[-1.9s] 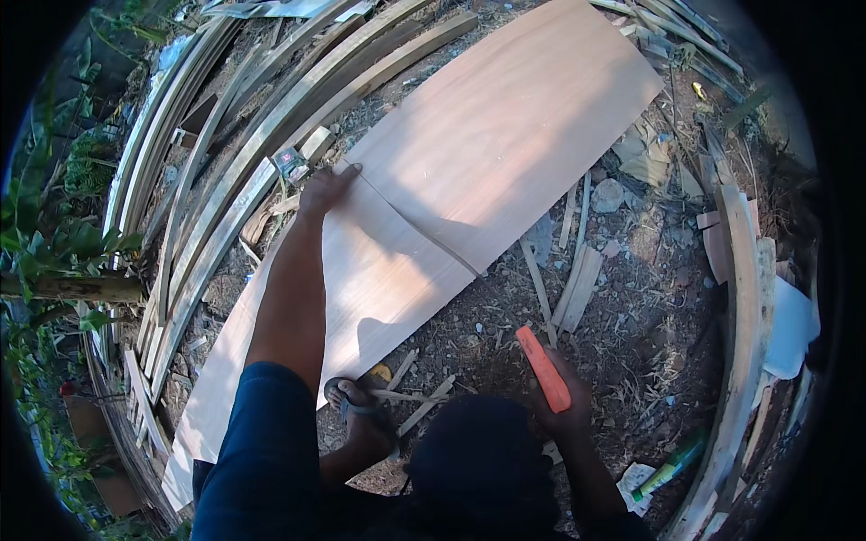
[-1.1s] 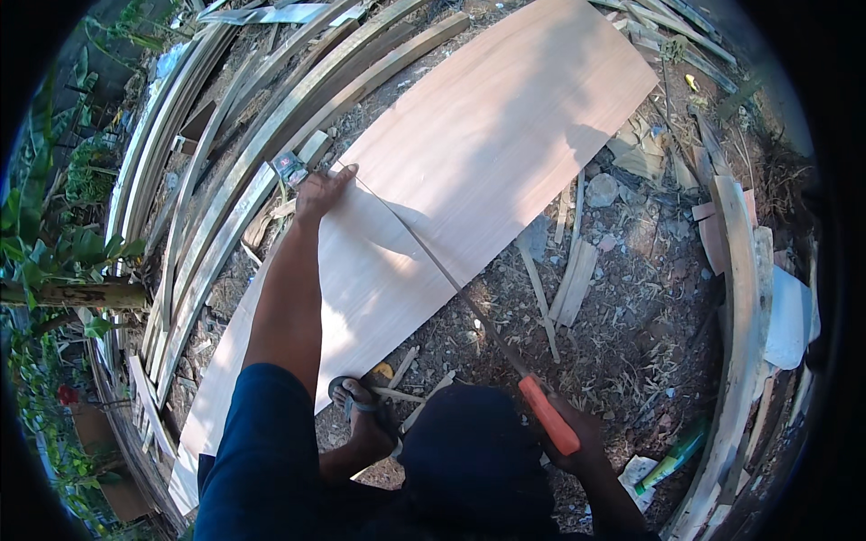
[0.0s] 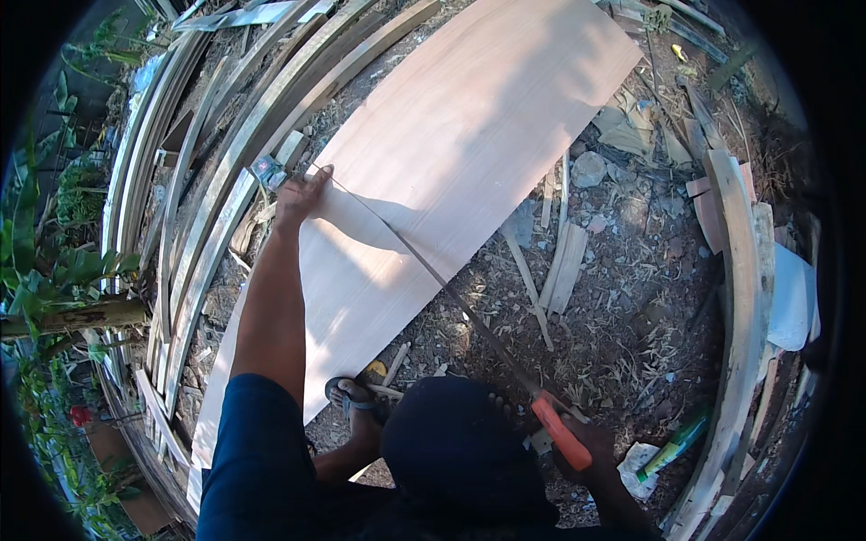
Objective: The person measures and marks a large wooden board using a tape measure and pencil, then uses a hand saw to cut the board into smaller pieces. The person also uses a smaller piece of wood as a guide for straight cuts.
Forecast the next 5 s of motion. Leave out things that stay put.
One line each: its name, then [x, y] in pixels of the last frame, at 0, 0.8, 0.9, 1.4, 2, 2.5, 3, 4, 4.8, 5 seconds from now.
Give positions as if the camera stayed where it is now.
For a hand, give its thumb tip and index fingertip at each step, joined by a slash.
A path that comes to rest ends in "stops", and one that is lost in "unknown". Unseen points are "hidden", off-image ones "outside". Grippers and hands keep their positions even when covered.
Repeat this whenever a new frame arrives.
hand saw with orange handle: [503, 354] [419, 268] [443, 288] [428, 273] [473, 323] [488, 333] [510, 355] [507, 356] [493, 337] [525, 373]
left hand: [329, 169]/[313, 181] [323, 167]/[313, 177] [321, 169]/[311, 179] [325, 171]/[308, 179] [320, 169]/[306, 180] [319, 171]/[306, 172] [326, 177]/[300, 185] [320, 174]/[309, 179] [319, 167]/[294, 178] [322, 168]/[292, 172]
right hand: [538, 441]/[540, 406] [455, 344]/[455, 290] [486, 373]/[490, 326] [470, 361]/[470, 312] [521, 426]/[524, 388] [534, 418]/[533, 384] [548, 443]/[546, 408] [555, 446]/[555, 416] [537, 424]/[536, 392] [564, 460]/[568, 427]

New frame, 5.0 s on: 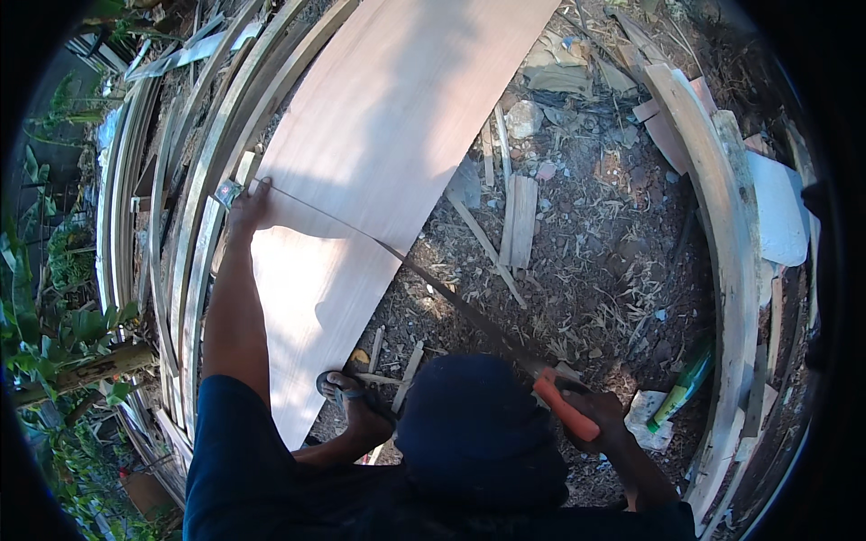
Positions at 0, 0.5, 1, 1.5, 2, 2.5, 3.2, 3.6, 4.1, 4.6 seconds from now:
hand saw with orange handle: [494, 334] [467, 308] [471, 300] [467, 295] [462, 285] [521, 259] [154, 288] [240, 237] [235, 215] [235, 215]
long plywood board: [291, 327] [292, 333] [289, 335] [289, 333] [288, 337] [303, 336] [311, 359] stops
short plywood offcut: [399, 97] [399, 97] [399, 97] [399, 97] [399, 97] [399, 97] [399, 97] [399, 97] [399, 97] [339, 25]
left hand: [270, 180]/[249, 190] [272, 183]/[251, 197] [271, 181]/[261, 194] [270, 180]/[264, 206] [271, 183]/[264, 202] [277, 190]/[268, 192] [274, 336]/[267, 325] [267, 364]/[265, 358] [227, 389]/[229, 382] [258, 451]/[265, 442]
right hand: [555, 420]/[550, 384] [529, 391]/[520, 357] [531, 384]/[520, 347] [527, 376]/[515, 341] [519, 370]/[509, 330] [617, 362]/[615, 323] [517, 228]/[487, 204] [503, 238]/[485, 200] [442, 186]/[451, 190] [365, 57]/[366, 64]

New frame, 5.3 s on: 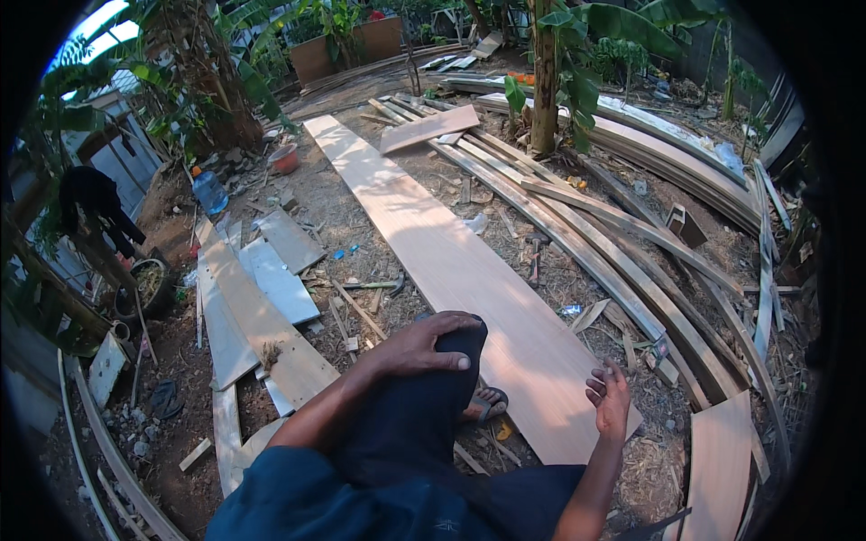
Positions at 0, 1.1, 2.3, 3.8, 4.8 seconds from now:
left hand: [466, 369]/[475, 324] [528, 410]/[548, 392] [495, 396]/[501, 394] [475, 356]/[477, 336] [468, 315]/[464, 298]
right hand: [607, 370]/[606, 361] [556, 439]/[569, 429] [494, 436]/[506, 422] [489, 469]/[498, 461] [546, 468]/[567, 465]

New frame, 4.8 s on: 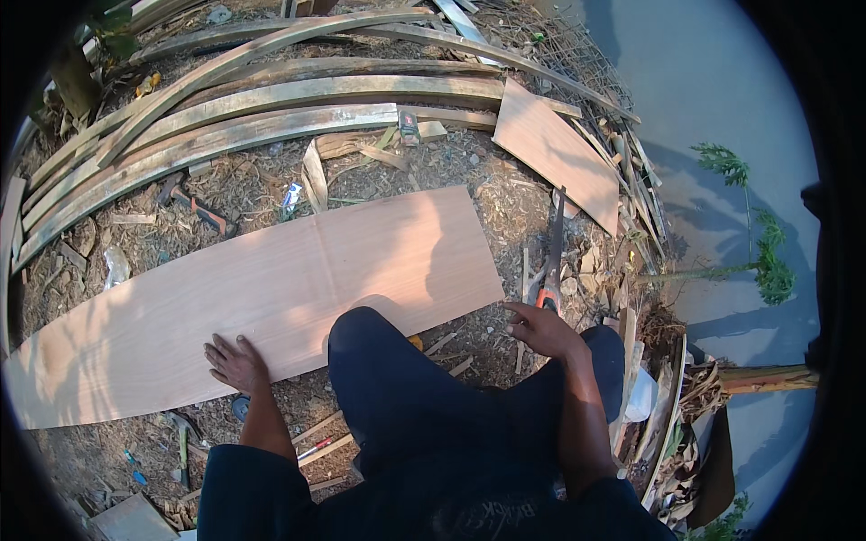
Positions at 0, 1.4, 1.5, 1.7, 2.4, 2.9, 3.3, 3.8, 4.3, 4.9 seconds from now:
small pale wood block: [432, 130] [464, 161] [498, 193] [514, 279] [479, 319] [473, 315] [464, 316] [461, 317] [463, 371] hidden
left hand: [238, 338]/[212, 336] [237, 358]/[211, 355] [234, 350]/[207, 347] [231, 343]/[205, 340] [217, 334]/[197, 332] [216, 333]/[194, 332] [214, 335]/[193, 333] [216, 335]/[194, 334] [222, 335]/[199, 334] [203, 326]/[194, 321]
right hand: [510, 331]/[507, 305] [482, 168]/[497, 170] [523, 201]/[529, 197] [530, 274]/[534, 270] [491, 316]/[494, 317] [474, 313]/[493, 322] [464, 311]/[481, 311] [464, 313]/[478, 307] [470, 351]/[467, 341] [409, 318]/[407, 321]

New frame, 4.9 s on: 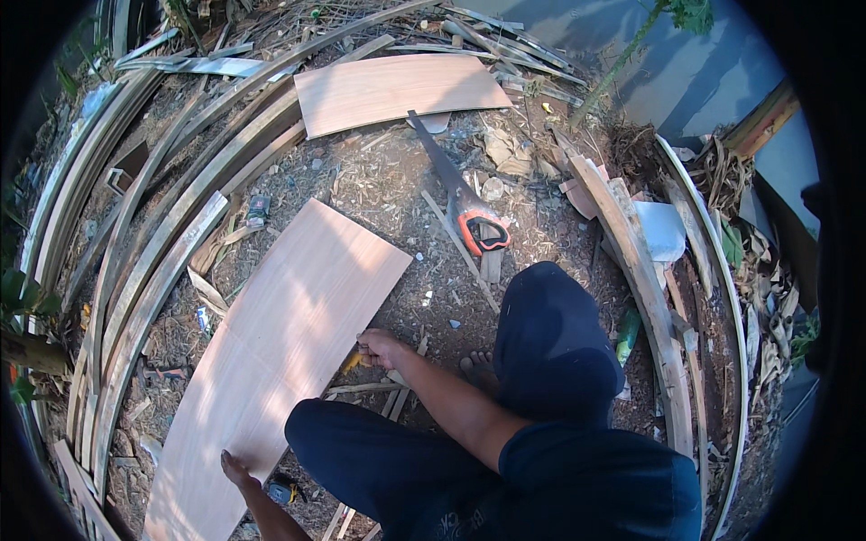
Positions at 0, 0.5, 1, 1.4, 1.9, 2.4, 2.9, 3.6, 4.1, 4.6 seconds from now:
black and yellow tape measure: [280, 491] [280, 491] [280, 491] [280, 491] [280, 491] [280, 491] [280, 491] [280, 491] [285, 486] [229, 432]
left hand: [224, 449]/[221, 448] [209, 387]/[200, 364] [327, 355]/[303, 335] [316, 344]/[295, 329] [343, 330]/[322, 316] [364, 331]/[344, 314] [375, 325]/[360, 316] [234, 456]/[224, 456] [296, 479]/[273, 490] [217, 428]/[199, 400]
right hand: [355, 339]/[356, 342] [340, 342]/[355, 353] [349, 359]/[366, 366] [267, 241]/[272, 238] [372, 307]/[353, 291] [354, 270]/[334, 256] [360, 240]/[338, 229] [340, 248]/[304, 234] [477, 242]/[452, 217] [406, 307]/[349, 274]

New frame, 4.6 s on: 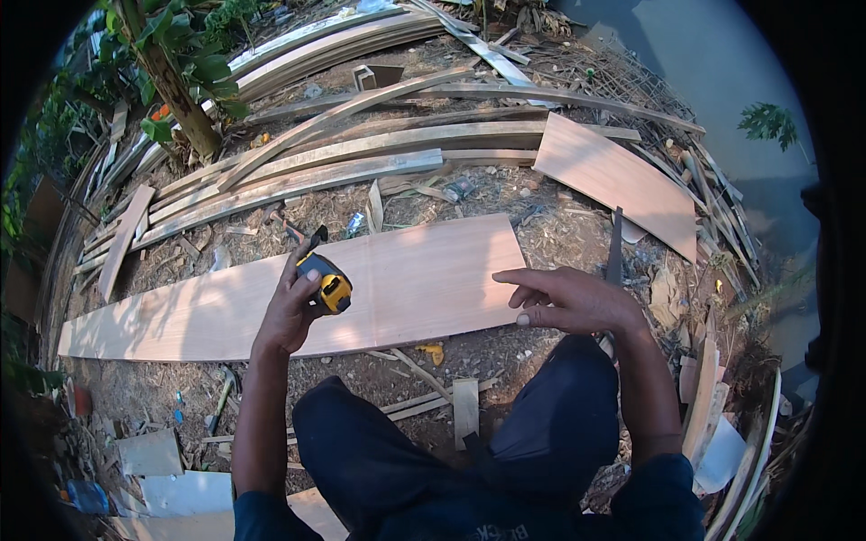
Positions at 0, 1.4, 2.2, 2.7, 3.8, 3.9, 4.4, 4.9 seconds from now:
black and yellow tape measure: [325, 284] [458, 277] [477, 268] [501, 290] [748, 359] [753, 358] [762, 353] [766, 360]
left hand: [316, 277]/[318, 254] [427, 262]/[440, 261] [445, 270]/[443, 257] [443, 256]/[454, 267] [480, 265]/[470, 242] [480, 266]/[468, 241] [489, 272]/[482, 254] [493, 273]/[482, 254]
right hand: [522, 323]/[504, 270] [448, 305]/[444, 234] [461, 289]/[463, 262] [500, 321]/[496, 271] [746, 377]/[753, 367] [748, 378]/[755, 368] [756, 379]/[762, 356] [756, 392]/[764, 360]

